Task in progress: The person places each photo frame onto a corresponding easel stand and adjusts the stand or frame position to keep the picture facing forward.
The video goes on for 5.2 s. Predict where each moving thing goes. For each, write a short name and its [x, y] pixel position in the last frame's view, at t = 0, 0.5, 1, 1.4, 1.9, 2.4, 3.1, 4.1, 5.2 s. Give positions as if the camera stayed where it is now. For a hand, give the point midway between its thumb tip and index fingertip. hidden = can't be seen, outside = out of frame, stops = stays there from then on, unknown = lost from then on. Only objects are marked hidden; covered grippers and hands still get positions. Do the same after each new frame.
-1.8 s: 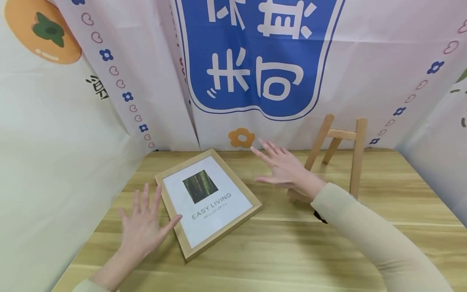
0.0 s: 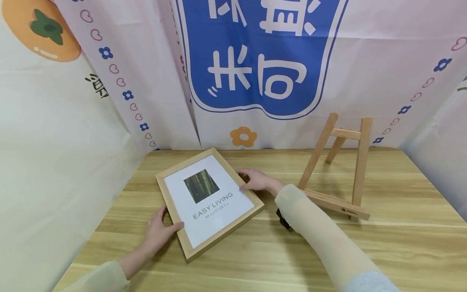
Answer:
wooden photo frame with bamboo print: [209, 200] [209, 199] [209, 199] [209, 200] [207, 198] [206, 183] [216, 158] [288, 133] [356, 131]
left hand: [167, 214] [168, 213] [167, 214] [166, 213] [166, 211] [162, 198] [169, 180] [233, 152] [287, 135]
right hand: [231, 179] [230, 180] [230, 182] [230, 183] [231, 179] [236, 168] [258, 149] [337, 150] [397, 161]

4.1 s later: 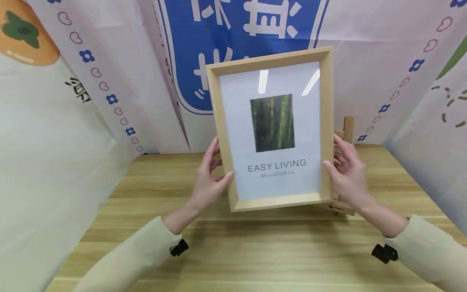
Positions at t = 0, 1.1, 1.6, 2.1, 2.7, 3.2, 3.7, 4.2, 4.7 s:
wooden photo frame with bamboo print: [274, 134] [338, 131] [336, 134] [335, 136] stops
small wooden easel stand: [341, 170] [341, 170] [341, 170] [341, 170] [341, 170] [341, 170] [341, 170] [316, 200] [316, 200]
left hand: [221, 154] [274, 136] [275, 137] [276, 139] [276, 139] [275, 143] [270, 175] [272, 179] [272, 178]
right hand: [322, 149] [378, 158] [374, 161] [373, 161] [373, 162] [372, 166] [370, 191] [355, 197] [353, 197]

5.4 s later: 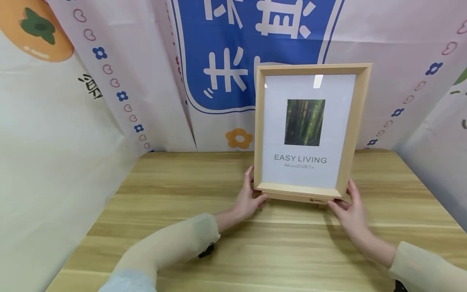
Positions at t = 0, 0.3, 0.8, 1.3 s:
wooden photo frame with bamboo print: [305, 134] [289, 133] [282, 131] [282, 131]
small wooden easel stand: [297, 199] [286, 196] [281, 195] [281, 195]
left hand: [253, 180] [242, 180] [237, 180] [237, 181]
right hand: [332, 189] [319, 185] [314, 182] [314, 183]

